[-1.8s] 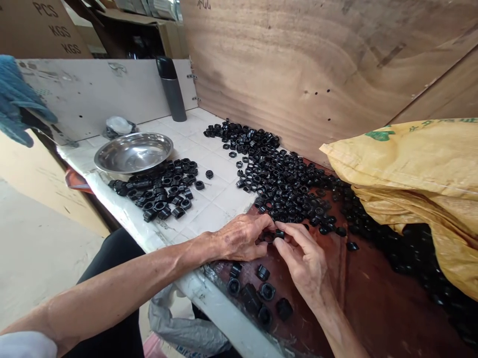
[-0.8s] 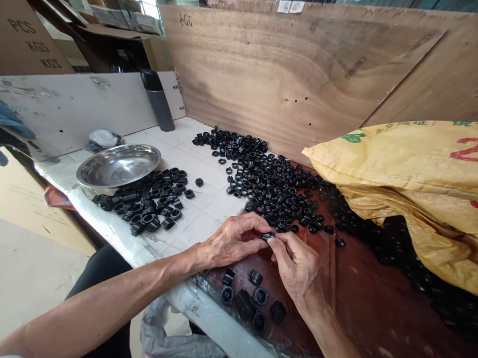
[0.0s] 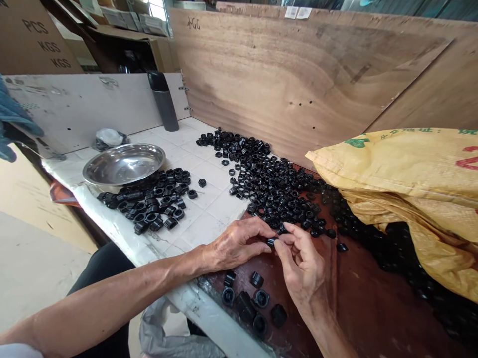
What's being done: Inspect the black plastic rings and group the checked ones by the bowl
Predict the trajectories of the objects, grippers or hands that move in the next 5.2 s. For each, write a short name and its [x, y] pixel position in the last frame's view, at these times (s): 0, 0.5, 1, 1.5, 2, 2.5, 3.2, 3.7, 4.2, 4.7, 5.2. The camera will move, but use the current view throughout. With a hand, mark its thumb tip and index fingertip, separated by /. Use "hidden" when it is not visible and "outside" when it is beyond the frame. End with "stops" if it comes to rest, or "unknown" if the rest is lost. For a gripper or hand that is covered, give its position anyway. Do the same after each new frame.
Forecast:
black plastic ring: [272, 242] [270, 242] [271, 241] [268, 237] [260, 254] [266, 277] stops
black plastic ring: hidden hidden hidden hidden hidden hidden [256, 234] [266, 235] [268, 237] stops
left hand: [273, 250]/[278, 238] [272, 250]/[278, 239] [272, 246]/[276, 236] [269, 242]/[272, 233] [259, 262]/[265, 256] [256, 220]/[262, 215] [255, 239]/[266, 230] [267, 243]/[271, 230] [271, 244]/[273, 232] [274, 247]/[273, 234] [276, 246]/[273, 235]
right hand: [280, 240]/[282, 226] [278, 239]/[273, 250] [279, 239]/[271, 250] [275, 244]/[274, 244] [263, 249]/[267, 264] [269, 243]/[265, 228] [276, 241]/[274, 236] [275, 239]/[273, 234] [274, 240]/[278, 230] [275, 241]/[272, 243] [276, 241]/[271, 236]

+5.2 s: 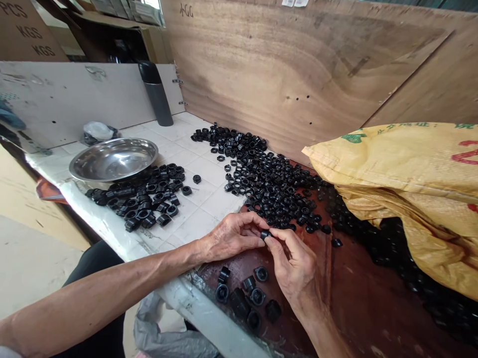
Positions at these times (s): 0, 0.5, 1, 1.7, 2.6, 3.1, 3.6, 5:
right hand: [272, 237]/[266, 233] [273, 238]/[272, 229] [275, 237]/[272, 229] [270, 234]/[269, 236] [269, 238]/[268, 233] [272, 236]/[276, 224] [270, 233]/[270, 239] [281, 232]/[271, 247]

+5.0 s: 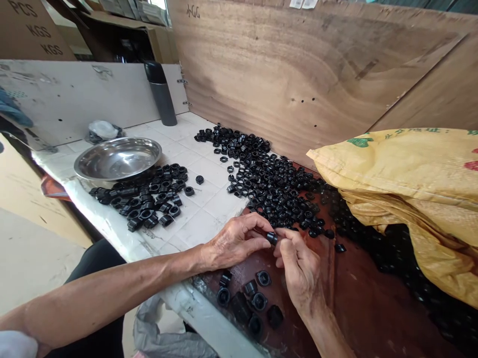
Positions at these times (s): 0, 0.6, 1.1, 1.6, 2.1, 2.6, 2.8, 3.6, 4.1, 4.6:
black plastic ring: [272, 238] [270, 239] [270, 235] [270, 240] [251, 280] stops
black plastic ring: hidden hidden hidden hidden [266, 233] [275, 238] [276, 234] [270, 237] stops
left hand: [271, 244]/[273, 236] [272, 243]/[271, 234] [272, 242]/[270, 233] [272, 246]/[270, 238] [254, 228]/[253, 220] [259, 234]/[263, 223] [268, 239]/[268, 226] [271, 243]/[272, 233] stops
right hand: [285, 237]/[274, 251] [277, 238]/[274, 251] [273, 242]/[270, 239] [271, 242]/[270, 243] [268, 243]/[265, 226] [272, 240]/[274, 236] [275, 238]/[276, 230] [272, 242]/[269, 236] [273, 240]/[273, 240] [277, 242]/[272, 239]

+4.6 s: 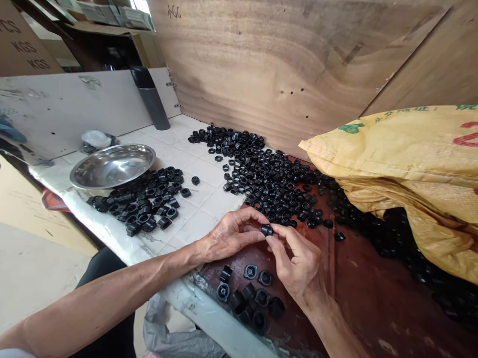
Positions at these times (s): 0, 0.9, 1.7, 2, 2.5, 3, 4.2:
black plastic ring: [267, 230] [265, 229] [253, 260] stops
left hand: [268, 236]/[269, 226] [266, 232]/[266, 224] [251, 214]/[258, 200] [262, 225]/[266, 218] [252, 229]/[257, 219] [265, 232]/[264, 223] [269, 236]/[268, 227]
right hand: [273, 235]/[268, 232] [269, 235]/[267, 232] [275, 235]/[273, 216] [276, 234]/[273, 220] [271, 235]/[269, 232] [268, 233]/[270, 226] [272, 233]/[267, 234]

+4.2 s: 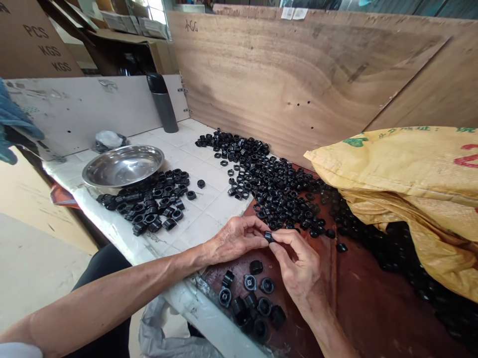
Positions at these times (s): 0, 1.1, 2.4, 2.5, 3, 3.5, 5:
small bunch of black plastic rings: [250, 300] [250, 300] [250, 300] [250, 300] [250, 300] [272, 322] [178, 200]
left hand: [273, 244]/[272, 235] [271, 244]/[270, 235] [271, 241]/[274, 236] [271, 240]/[275, 237] [265, 246]/[274, 240] [285, 343]/[292, 275] [210, 222]/[220, 214]
right hand: [276, 240]/[271, 241] [274, 242]/[268, 238] [275, 238]/[270, 241] [275, 234]/[270, 240] [272, 239]/[271, 244] [279, 236]/[279, 244] [262, 260]/[258, 252]

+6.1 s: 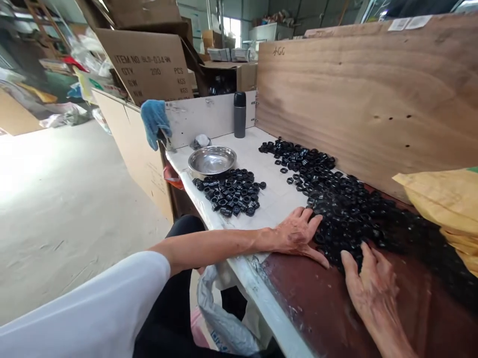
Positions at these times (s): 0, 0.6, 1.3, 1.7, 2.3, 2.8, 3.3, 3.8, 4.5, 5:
black plastic ring: hidden hidden hidden hidden [335, 261] [332, 252] [334, 250] [336, 253] [333, 251] [333, 248]
left hand: [331, 268]/[324, 215] [321, 275]/[326, 223] [313, 254]/[317, 248] [323, 264]/[318, 247] [319, 255]/[325, 255] [324, 254]/[328, 243] [331, 257]/[331, 244] [336, 257]/[337, 251] [337, 258]/[337, 250] [335, 255]/[335, 247]
right hand: [345, 248]/[357, 240] [378, 258]/[371, 247] [325, 267]/[327, 265] [340, 263]/[343, 271] [336, 262]/[333, 255] [335, 257]/[332, 251] [341, 255]/[339, 250] [341, 259]/[337, 251] [345, 258]/[336, 269] [339, 259]/[337, 258]

